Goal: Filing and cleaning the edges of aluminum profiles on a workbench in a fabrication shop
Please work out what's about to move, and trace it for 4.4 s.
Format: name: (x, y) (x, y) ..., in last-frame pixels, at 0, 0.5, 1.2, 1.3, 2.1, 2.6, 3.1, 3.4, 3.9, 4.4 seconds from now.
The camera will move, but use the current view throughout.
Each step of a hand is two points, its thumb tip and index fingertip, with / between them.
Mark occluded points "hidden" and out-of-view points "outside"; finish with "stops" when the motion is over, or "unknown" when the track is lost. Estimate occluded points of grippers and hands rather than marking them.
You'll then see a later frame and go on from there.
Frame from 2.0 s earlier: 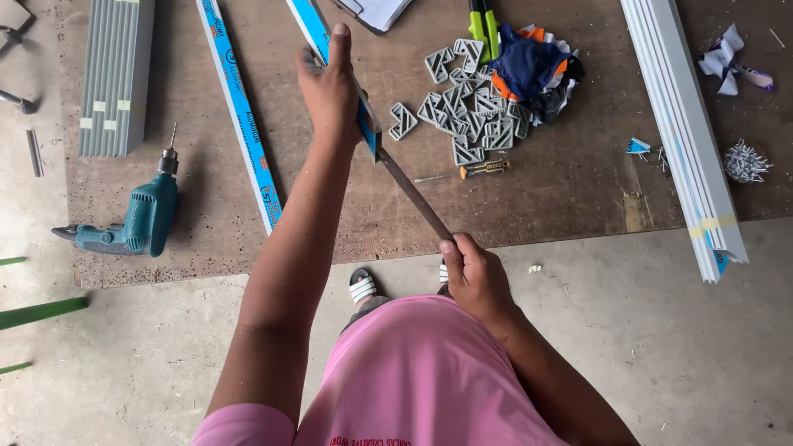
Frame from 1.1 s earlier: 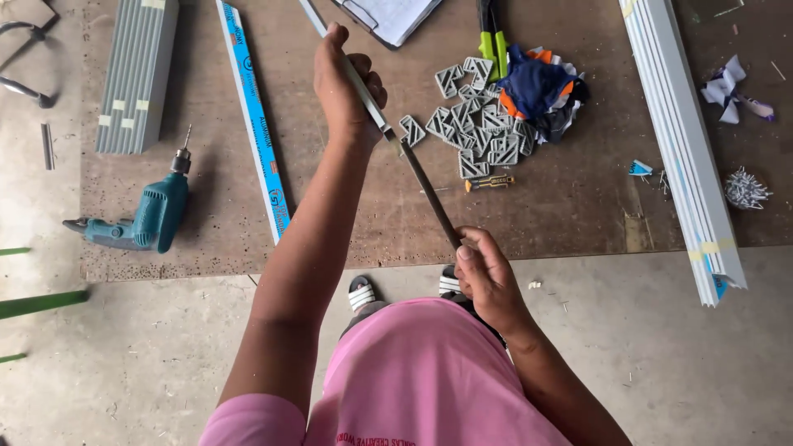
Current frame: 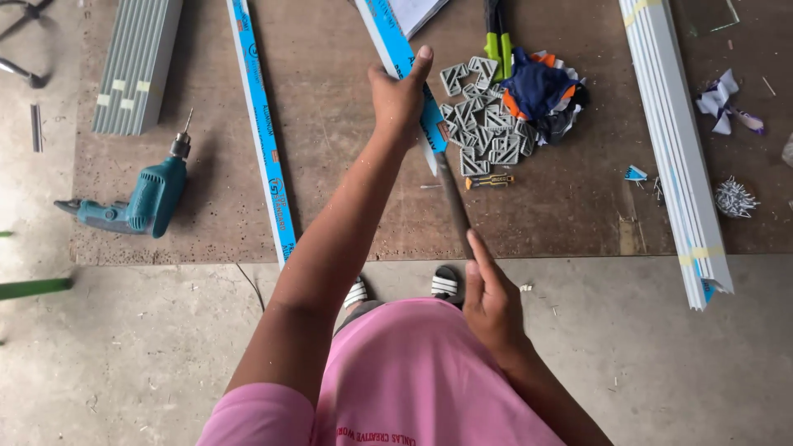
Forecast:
flat metal file: (455, 204) (531, 118) (504, 151) (462, 172) (444, 221) (436, 199) (441, 207) (428, 211) (421, 219) (410, 221)
mitered aluminum profile with blue film: (396, 52) (409, 76) (381, 61) (401, 76) (356, 52) (373, 52) (325, 25) (334, 14) (338, 32) (342, 68)
left hand: (426, 51)/(400, 71) (431, 123)/(405, 113) (337, 140)/(291, 70) (426, 187)/(402, 129) (364, 45)/(367, 62) (397, 73)/(396, 79) outside/(340, 24) (350, 4)/(355, 27) (366, 47)/(369, 70) (366, 84)/(368, 102)
right hand: (472, 267)/(472, 235) (522, 173)/(538, 156) (481, 206)/(499, 195) (440, 192)/(454, 197) (467, 266)/(463, 275) (438, 209)/(432, 217) (462, 264)/(443, 243) (454, 262)/(443, 238) (434, 242)/(416, 268) (419, 232)/(401, 242)

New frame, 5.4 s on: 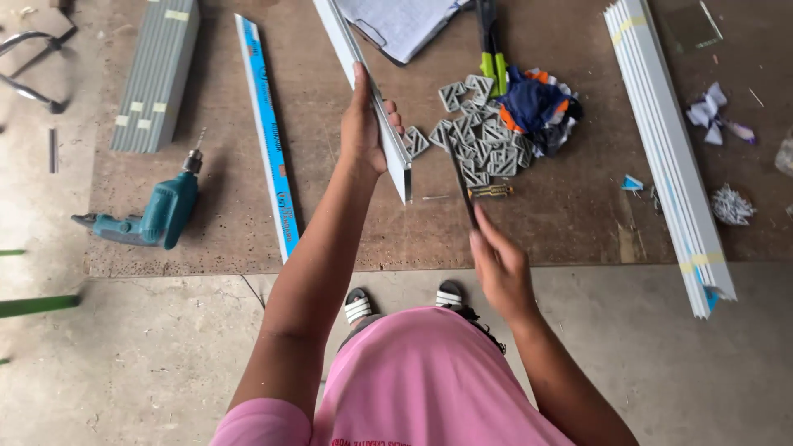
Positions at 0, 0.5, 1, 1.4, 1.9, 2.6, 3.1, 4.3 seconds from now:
flat metal file: (461, 181) (439, 223) (530, 246) (508, 251) (430, 239) (445, 204) (444, 197) (438, 202)
mitered aluminum profile with blue film: (362, 81) (328, 89) (236, 124) (302, 116) stops
mitered aluminum profile with blue film: (269, 142) (269, 142) (269, 142) (271, 138) (288, 82) (366, 44) (327, 39) (333, 51)
left hand: (358, 64)/(383, 94) (364, 68)/(373, 97) (344, 145)/(334, 162) (315, 217)/(280, 218) (300, 89)/(309, 105) (361, 23)/(369, 48) (316, 26)/(338, 47) (319, 6)/(327, 34)
right hand: (475, 239)/(477, 204) (465, 270)/(462, 245) (536, 284)/(545, 263) (518, 288)/(525, 265) (460, 294)/(453, 260) (465, 250)/(451, 230) (477, 259)/(461, 235) (471, 261)/(456, 233)

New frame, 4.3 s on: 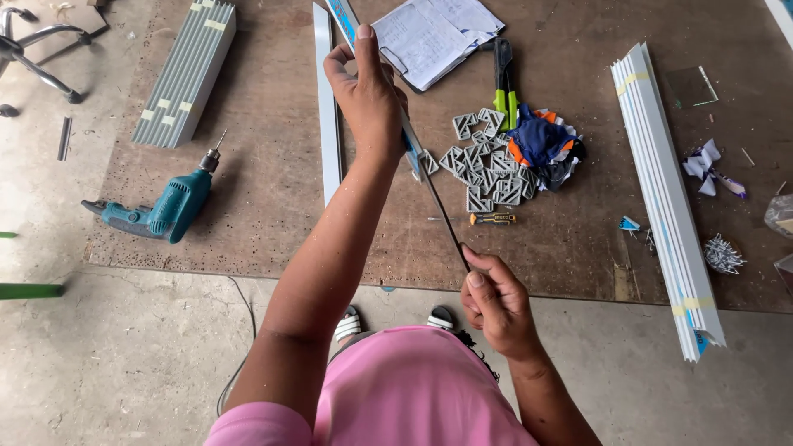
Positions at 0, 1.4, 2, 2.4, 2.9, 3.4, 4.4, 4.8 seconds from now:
flat metal file: (446, 221) (554, 209) (470, 208) (462, 218) (450, 231) (450, 198) (463, 247) (441, 194)
mitered aluminum profile with blue film: (372, 68) (332, 33) (331, 84) (372, 74) (386, 58) (384, 38) (349, 19) (344, 24)
left hand: (359, 29)/(361, 55) (348, 133)/(355, 116) (240, 35)/outside (393, 86)/(384, 107) (401, 45)/(391, 65) (405, 32)/(390, 47) outside/(350, 14) outside/(352, 16)
right hand: (473, 280)/(461, 252) (547, 265)/(566, 256) (444, 253)/(465, 257) (504, 222)/(502, 233) (470, 278)/(471, 270) (458, 227)/(460, 237) (492, 291)/(478, 270) (469, 249)/(457, 234)

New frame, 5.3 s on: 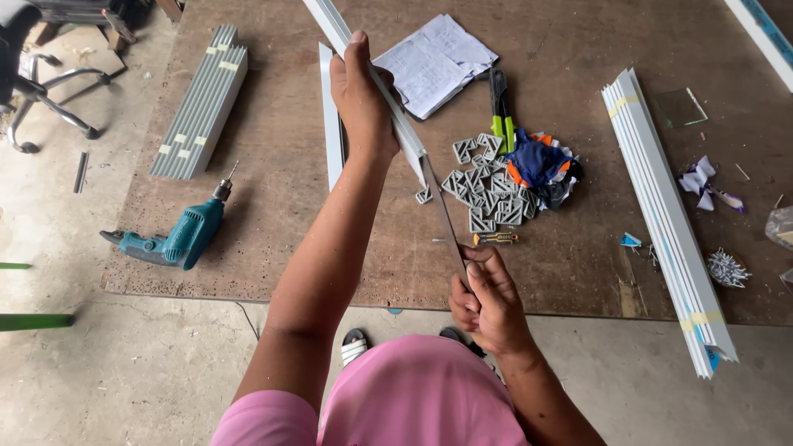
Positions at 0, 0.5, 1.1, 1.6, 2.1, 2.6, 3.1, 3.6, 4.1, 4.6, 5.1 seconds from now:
flat metal file: (445, 221) (489, 300) (621, 334) (668, 294) (711, 257) (697, 274) (569, 403) outside outside (659, 409) (684, 275)
mitered aluminum profile with blue film: (359, 74) (316, 126) (321, 149) (317, 171) stops
white aluminum profile with blue film: hidden hidden hidden hidden (653, 204) (646, 199) (465, 256) (596, 164) (738, 358) (743, 258) (681, 150)
white aluminum profile: hidden hidden hidden hidden (663, 203) (656, 201) (472, 254) (597, 158) (735, 350) (728, 243) (700, 155)
strip of yellow masking tape: hidden hidden hidden hidden hidden hidden hidden (434, 227) outside (766, 417) (740, 301)
strip of yellow masking tape: hidden hidden hidden hidden hidden hidden (430, 146) outside hidden hidden hidden
left hand: (357, 37)/(362, 68) (336, 214)/(315, 209) (317, 227)/(293, 215) (299, 285)/(291, 285) (289, 384)/(292, 392) (371, 266)/(379, 278) (429, 215)/(468, 199) (452, 214)/(451, 205) (689, 406)/(671, 385) (723, 268)/(711, 287) (655, 206)/(679, 202)
right hand: (470, 269)/(458, 258) (497, 351)/(482, 326) (585, 349)/(598, 371) (643, 289)/(647, 311) (658, 282)/(686, 297) (657, 299)/(675, 312) (515, 440)/outside outside outside (614, 431)/(584, 417) (611, 282)/(633, 253)

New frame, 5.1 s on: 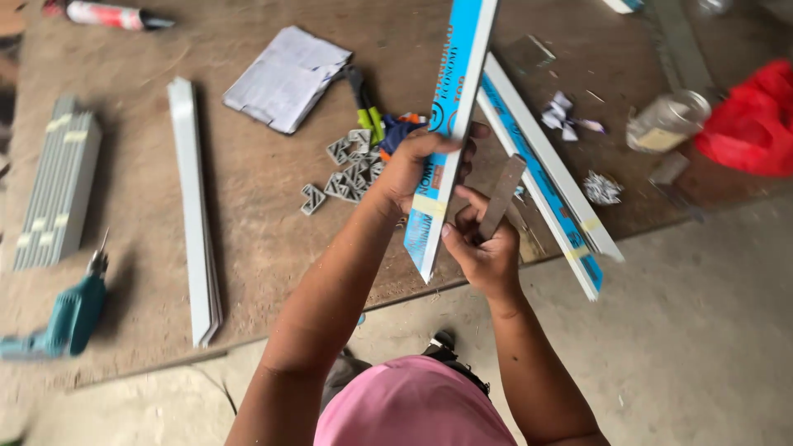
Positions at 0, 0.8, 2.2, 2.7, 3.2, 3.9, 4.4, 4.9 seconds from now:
flat metal file: (501, 198) (417, 224) (269, 337) (523, 324) (455, 304) (303, 261) (317, 255) (255, 175)
white aluminum profile with blue film: (458, 87) (387, 101) (140, 134) (157, 109) (254, 223) (222, 186) (193, 168) (269, 170)
white aluminum profile: (475, 87) (407, 97) (185, 121) (209, 101) (274, 231) (246, 177) (212, 159) (289, 158)
strip of yellow masking tape: (429, 207) (366, 232) (75, 294) (395, 370) (422, 371) hidden hidden hidden
strip of yellow masking tape: hidden hidden hidden hidden (423, 116) (298, 347) (226, 286) (255, 309)
left hand: (456, 144)/(482, 134) (418, 143)/(408, 145) (174, 140)/(188, 143) (217, 166)/(198, 146) (207, 281)/(193, 253) (80, 273)/outside (216, 173)/(207, 172) (287, 196)/(295, 184)
right hand: (446, 225)/(456, 193) (421, 216)/(418, 214) (281, 264)/(272, 256) (473, 337)/(478, 335) unknown

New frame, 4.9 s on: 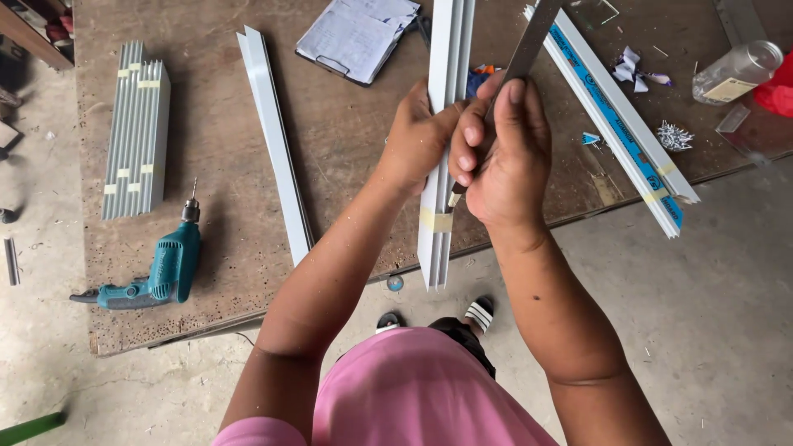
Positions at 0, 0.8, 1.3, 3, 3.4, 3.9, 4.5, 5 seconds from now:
flat metal file: (525, 56) (434, 152) (403, 196) hidden (586, 189) (600, 172) (599, 147) (547, 176)
white aluminum profile with blue film: (456, 81) (399, 42) (350, 26) (450, 21) outside (578, 5) (563, 25) (476, 33)
white aluminum profile: (441, 81) (384, 42) (334, 32) (384, 121) stops
strip of yellow masking tape: (435, 221) (421, 164) (426, 149) (604, 254) hidden hidden hidden hidden
left hand: (475, 106)/(476, 97) (421, 37)/(401, 41) (362, 2)/(351, 25) (474, 42)/(458, 49) outside outside (582, 30)/outside outside
right hand: (515, 86)/(483, 98) (426, 172)/(433, 157) (434, 171)/(426, 166) unknown

